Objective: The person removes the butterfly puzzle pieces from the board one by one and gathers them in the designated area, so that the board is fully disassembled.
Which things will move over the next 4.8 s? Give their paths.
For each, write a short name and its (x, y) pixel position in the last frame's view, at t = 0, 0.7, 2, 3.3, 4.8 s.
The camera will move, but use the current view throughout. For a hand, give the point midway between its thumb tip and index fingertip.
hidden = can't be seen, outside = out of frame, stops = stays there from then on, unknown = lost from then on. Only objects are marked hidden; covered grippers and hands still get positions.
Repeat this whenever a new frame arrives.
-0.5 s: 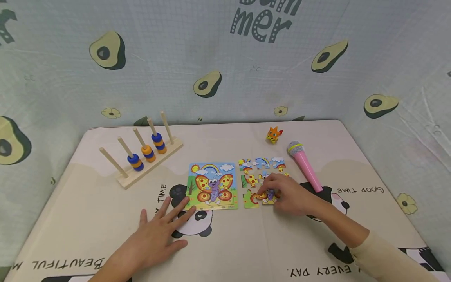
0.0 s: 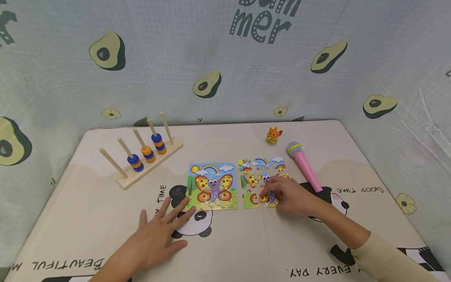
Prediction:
right hand: (266, 202) (264, 200) (227, 198) (222, 198) (229, 198)

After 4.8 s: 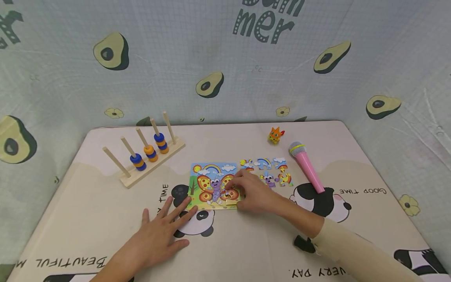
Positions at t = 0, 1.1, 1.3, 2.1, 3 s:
corner puzzle piece with orange wing: (232, 196) (260, 194) (267, 193) (287, 196) hidden
right hand: (230, 198) (256, 194) (262, 194) (283, 196) unknown

